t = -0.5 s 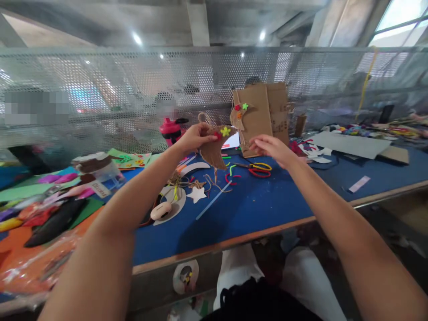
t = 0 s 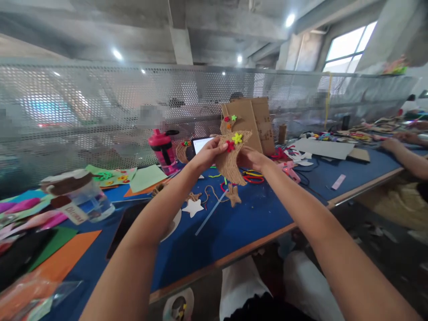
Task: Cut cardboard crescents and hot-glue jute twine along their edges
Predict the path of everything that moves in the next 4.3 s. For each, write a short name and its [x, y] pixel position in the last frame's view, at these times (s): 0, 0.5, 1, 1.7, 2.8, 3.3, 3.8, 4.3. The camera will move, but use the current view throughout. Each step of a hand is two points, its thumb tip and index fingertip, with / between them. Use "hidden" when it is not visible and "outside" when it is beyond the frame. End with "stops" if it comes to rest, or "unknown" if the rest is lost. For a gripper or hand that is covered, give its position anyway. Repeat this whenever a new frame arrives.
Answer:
twine-covered moon ornament with red and yellow flowers: [229, 159] [223, 141] [226, 145] [271, 150] [278, 139] [274, 138] [266, 131] [256, 124]
left hand: [230, 147]/[229, 144] [210, 132]/[207, 128] [232, 128]/[233, 121] [263, 144]/[258, 143] [271, 134]/[263, 119] [277, 123]/[272, 127] [265, 117]/[263, 121] [256, 114]/[255, 114]
right hand: [233, 147]/[230, 152] [240, 129]/[245, 133] [247, 126]/[249, 134] [276, 112]/[272, 117] [269, 110]/[265, 112] [269, 107]/[263, 106] [266, 108]/[267, 105] [254, 98]/[254, 103]

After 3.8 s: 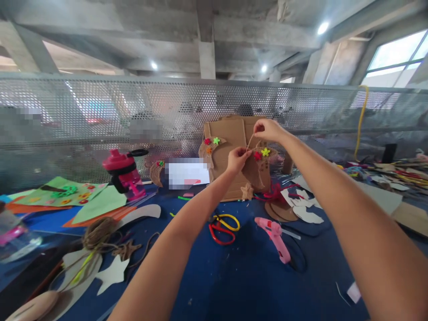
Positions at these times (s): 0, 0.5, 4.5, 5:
twine-covered moon ornament with red and yellow flowers: [255, 168] [247, 152] [252, 157] [252, 157]
left hand: [253, 150]/[250, 154] [247, 141]/[245, 141] unknown
right hand: [256, 138]/[256, 134] [247, 120]/[246, 126] outside [282, 316]/[280, 314]

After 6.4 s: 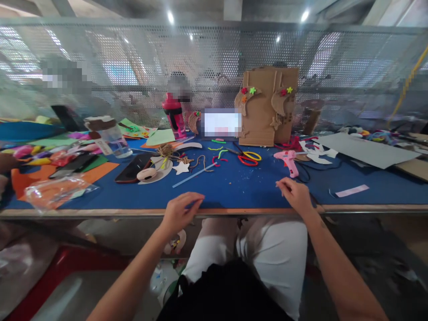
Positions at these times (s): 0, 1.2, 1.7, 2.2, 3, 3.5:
left hand: [202, 201]/[206, 200] [230, 180]/[230, 181] [231, 185]/[229, 183] [230, 181]/[230, 183] [230, 181]/[231, 183] [226, 173]/[226, 173]
right hand: [276, 183]/[276, 185] [250, 175]/[251, 176] [303, 195]/[307, 199] [351, 232]/[352, 223] [254, 170]/[254, 172] [252, 171]/[252, 170]

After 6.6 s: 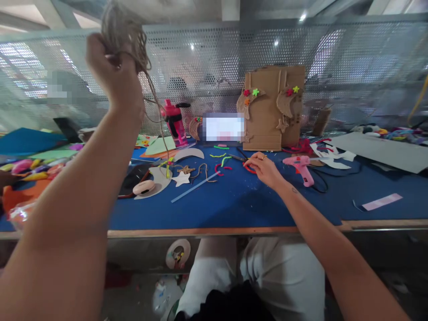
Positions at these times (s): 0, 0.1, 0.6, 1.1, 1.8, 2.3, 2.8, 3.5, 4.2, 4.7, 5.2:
bundle of jute twine: hidden [133, 36] [229, 153] [240, 173] [274, 154] [287, 149] [266, 156] [259, 159] [261, 161] [256, 161] [260, 159]
right hand: [253, 165]/[244, 166] [253, 165]/[244, 166] [258, 160]/[248, 161] [240, 178]/[240, 166] [277, 147]/[273, 148] [289, 148]/[285, 147] [270, 150]/[270, 147] [255, 158]/[254, 151] [258, 155]/[261, 149] [256, 156]/[253, 149] [259, 156]/[255, 151]

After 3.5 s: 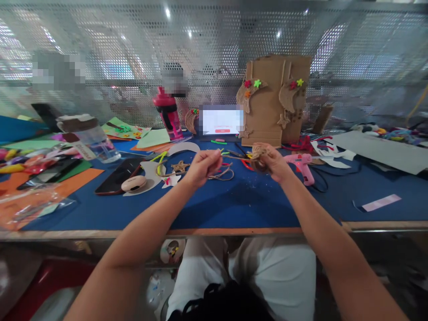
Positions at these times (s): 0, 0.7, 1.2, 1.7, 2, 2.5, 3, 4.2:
bundle of jute twine: [261, 156] [263, 158] [259, 158] [266, 157] [256, 162] [261, 162] [261, 157] [248, 162]
right hand: [256, 155]/[255, 147] [259, 152]/[262, 146] [258, 153]/[254, 146] [261, 153]/[257, 148] [256, 156]/[249, 152] [258, 155]/[257, 148] [262, 151]/[261, 153] [245, 175]/[250, 170]

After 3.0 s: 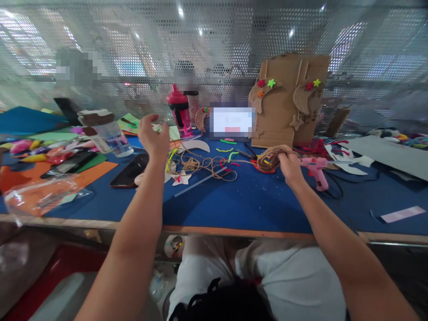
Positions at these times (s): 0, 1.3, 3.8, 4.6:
bundle of jute twine: [273, 159] [260, 163] [254, 170] [254, 170]
wide gray cardboard crescent: [165, 173] [165, 173] hidden [232, 168]
right hand: [275, 152]/[274, 155] [256, 176]/[262, 171] [256, 177]/[257, 180] [241, 187]/[249, 188]

